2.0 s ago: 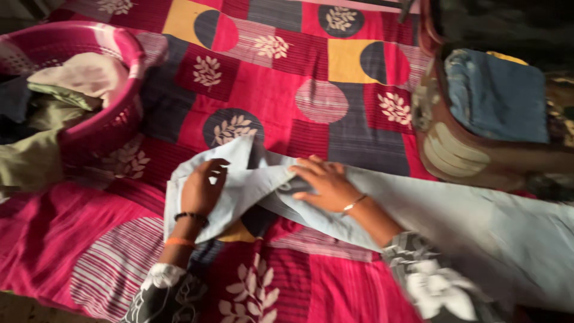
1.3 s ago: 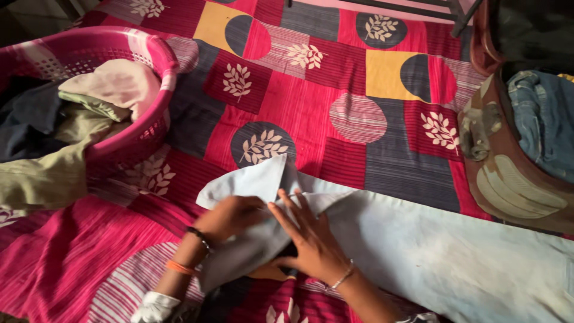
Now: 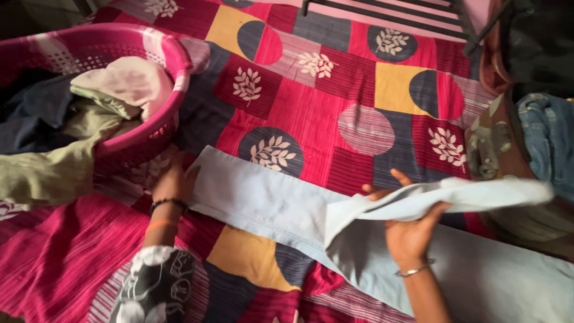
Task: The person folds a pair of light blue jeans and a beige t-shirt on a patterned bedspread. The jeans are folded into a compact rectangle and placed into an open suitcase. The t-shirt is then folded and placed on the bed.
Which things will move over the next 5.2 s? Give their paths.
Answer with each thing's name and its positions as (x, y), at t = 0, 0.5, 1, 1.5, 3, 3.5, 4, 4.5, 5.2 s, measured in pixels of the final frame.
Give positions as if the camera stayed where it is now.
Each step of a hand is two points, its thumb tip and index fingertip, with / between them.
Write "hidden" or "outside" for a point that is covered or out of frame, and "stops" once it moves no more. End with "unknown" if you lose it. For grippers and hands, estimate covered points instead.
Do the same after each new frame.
light blue jeans: (448, 256) (399, 238) (415, 263) (420, 247) (423, 252) (430, 280) stops
left hand: (198, 169)/(186, 156) (212, 187)/(208, 171) (212, 183)/(215, 165) (199, 159)/(186, 151) (250, 192)/(244, 164) (253, 197)/(247, 171) (286, 222)/(284, 195) (268, 222)/(267, 195) (258, 217)/(253, 193)
right hand: (447, 201)/(392, 167) (283, 171)/(288, 150) (326, 258)/(325, 223) (323, 255)/(326, 215) (318, 272)/(314, 230) (343, 278)/(346, 240) (348, 253)/(353, 220) (315, 231)/(318, 205) (420, 243)/(429, 220)

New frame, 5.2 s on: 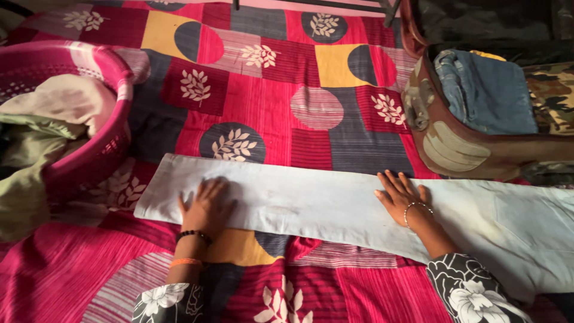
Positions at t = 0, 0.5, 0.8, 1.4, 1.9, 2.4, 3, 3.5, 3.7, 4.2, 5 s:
light blue jeans: (368, 211) (365, 200) (352, 185) (389, 207) (385, 195) (389, 196) (392, 225) (356, 248) (347, 234) (352, 212) (336, 214)
left hand: (231, 204)/(221, 182) (163, 189)/(143, 185) (165, 183)/(144, 185) (255, 188)/(251, 180) (228, 223)/(233, 197) (224, 212)/(218, 192) (187, 192)/(174, 179) (175, 217)/(158, 190) (297, 272)/(312, 237) (358, 240)/(347, 233) (404, 242)/(399, 214)
right hand: (377, 195)/(382, 174) (264, 221)/(260, 197) (242, 218)/(239, 194) (291, 177)/(289, 164) (270, 201)/(268, 184) (266, 212)/(258, 195) (401, 230)/(397, 200) (437, 316)/(407, 254) (439, 321)/(410, 266) (407, 231)/(405, 218) (461, 214)/(464, 202)

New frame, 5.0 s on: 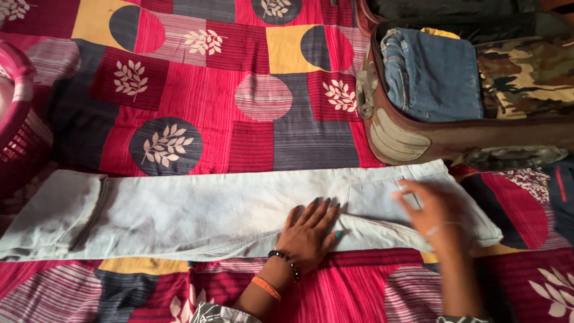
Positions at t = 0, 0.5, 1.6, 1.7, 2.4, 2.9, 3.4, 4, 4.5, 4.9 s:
light blue jeans: (269, 208) (267, 208) (219, 220) (197, 221) (189, 214) (185, 217) (191, 213) (274, 205) (275, 201) (260, 200)
left hand: (336, 233)/(334, 204) (330, 233)/(332, 204) (322, 248)/(322, 228) (318, 268)/(317, 248) (217, 201)/(204, 200) (231, 200)/(210, 187) (233, 209)/(216, 186) (213, 192)/(208, 170) (127, 209)/(121, 199) (106, 208)/(101, 196)
right hand: (396, 200)/(401, 187) (469, 212)/(480, 205) (294, 206)/(304, 181) (246, 233)/(234, 201) (285, 200)/(286, 170) (318, 208)/(320, 172) (322, 204)/(330, 169) (405, 189)/(414, 165) (189, 201)/(199, 179) (151, 201)/(166, 164)

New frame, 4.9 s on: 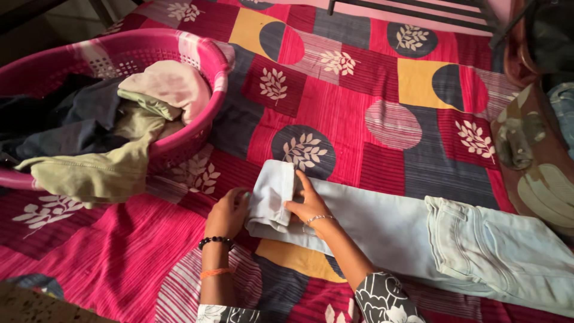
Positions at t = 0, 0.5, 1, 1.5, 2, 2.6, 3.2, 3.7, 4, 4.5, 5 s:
light blue jeans: (395, 233) (393, 233) (394, 232) (399, 234) (395, 234) (439, 247) (443, 250) (440, 247) (440, 247) (428, 247) (399, 236)
left hand: (251, 202)/(245, 189) (239, 225)/(254, 186) (241, 225)/(242, 205) (237, 211)/(238, 196) (266, 193)/(255, 179) (414, 232)/(413, 224) (340, 202)/(318, 196) (335, 224)/(327, 202) (340, 227)/(329, 204) (331, 220)/(328, 211) (301, 204)/(294, 188)
right hand: (286, 205)/(301, 173) (271, 208)/(288, 171) (271, 206)/(291, 170) (272, 204)/(290, 170) (504, 211)/(513, 188) (512, 259)/(519, 239) (500, 255)/(502, 232) (409, 228)/(408, 200) (414, 238)/(414, 208) (552, 263)/(563, 250) (511, 258)/(520, 225)

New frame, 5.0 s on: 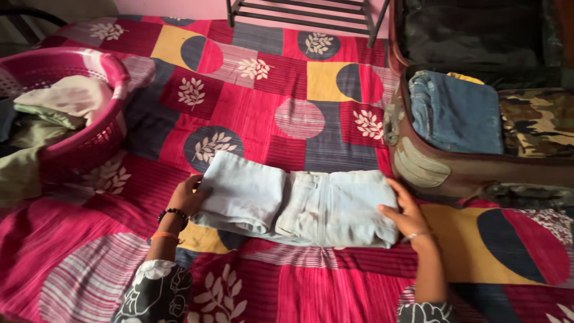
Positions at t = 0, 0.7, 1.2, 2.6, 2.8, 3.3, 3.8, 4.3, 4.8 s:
light blue jeans: (298, 206) (283, 202) (278, 204) (285, 199) (285, 198) (283, 197) (345, 210) (345, 194) (350, 202)
left hand: (212, 190)/(208, 177) (190, 207)/(192, 191) (184, 202)/(178, 180) (195, 198)/(185, 186) (191, 198)/(185, 184) (199, 181)/(192, 178) (343, 162)/(337, 150) (410, 185)/(407, 179) (320, 176)/(305, 165)
right hand: (382, 210)/(391, 183) (247, 228)/(255, 184) (257, 204)/(236, 183) (268, 202)/(270, 170) (266, 194)/(266, 167) (368, 182)/(377, 166) (384, 205)/(384, 197) (402, 204)/(392, 207) (394, 201)/(391, 201)

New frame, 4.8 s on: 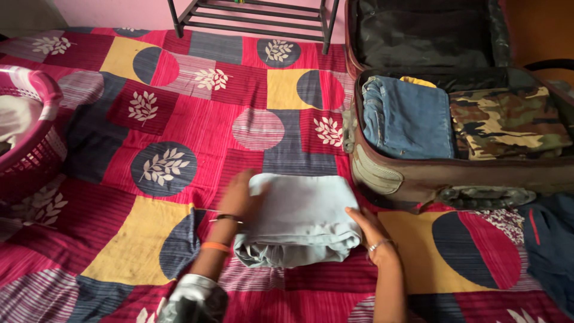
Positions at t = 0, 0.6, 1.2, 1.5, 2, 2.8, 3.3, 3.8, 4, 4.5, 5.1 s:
light blue jeans: (300, 218) (261, 192) (236, 197) (236, 197) (245, 201) (237, 148) (253, 201) stops
left hand: (274, 190)/(259, 179) (234, 198)/(210, 178) (258, 197)/(242, 173) (257, 205)/(240, 181) (254, 206)/(238, 180) (181, 144)/(225, 142) (218, 213)/(217, 207) (221, 216)/(209, 201) (222, 224)/(199, 196) (255, 205)/(242, 175) (241, 204)/(224, 179)
right hand: (351, 210)/(352, 208) (307, 177)/(316, 162) (264, 190)/(269, 166) (263, 202)/(271, 178) (292, 192)/(306, 189) (259, 182)/(244, 163) (274, 211)/(280, 190) (289, 213)/(295, 189) (285, 219)/(291, 194) (255, 198)/(265, 170) (275, 197)/(289, 176)

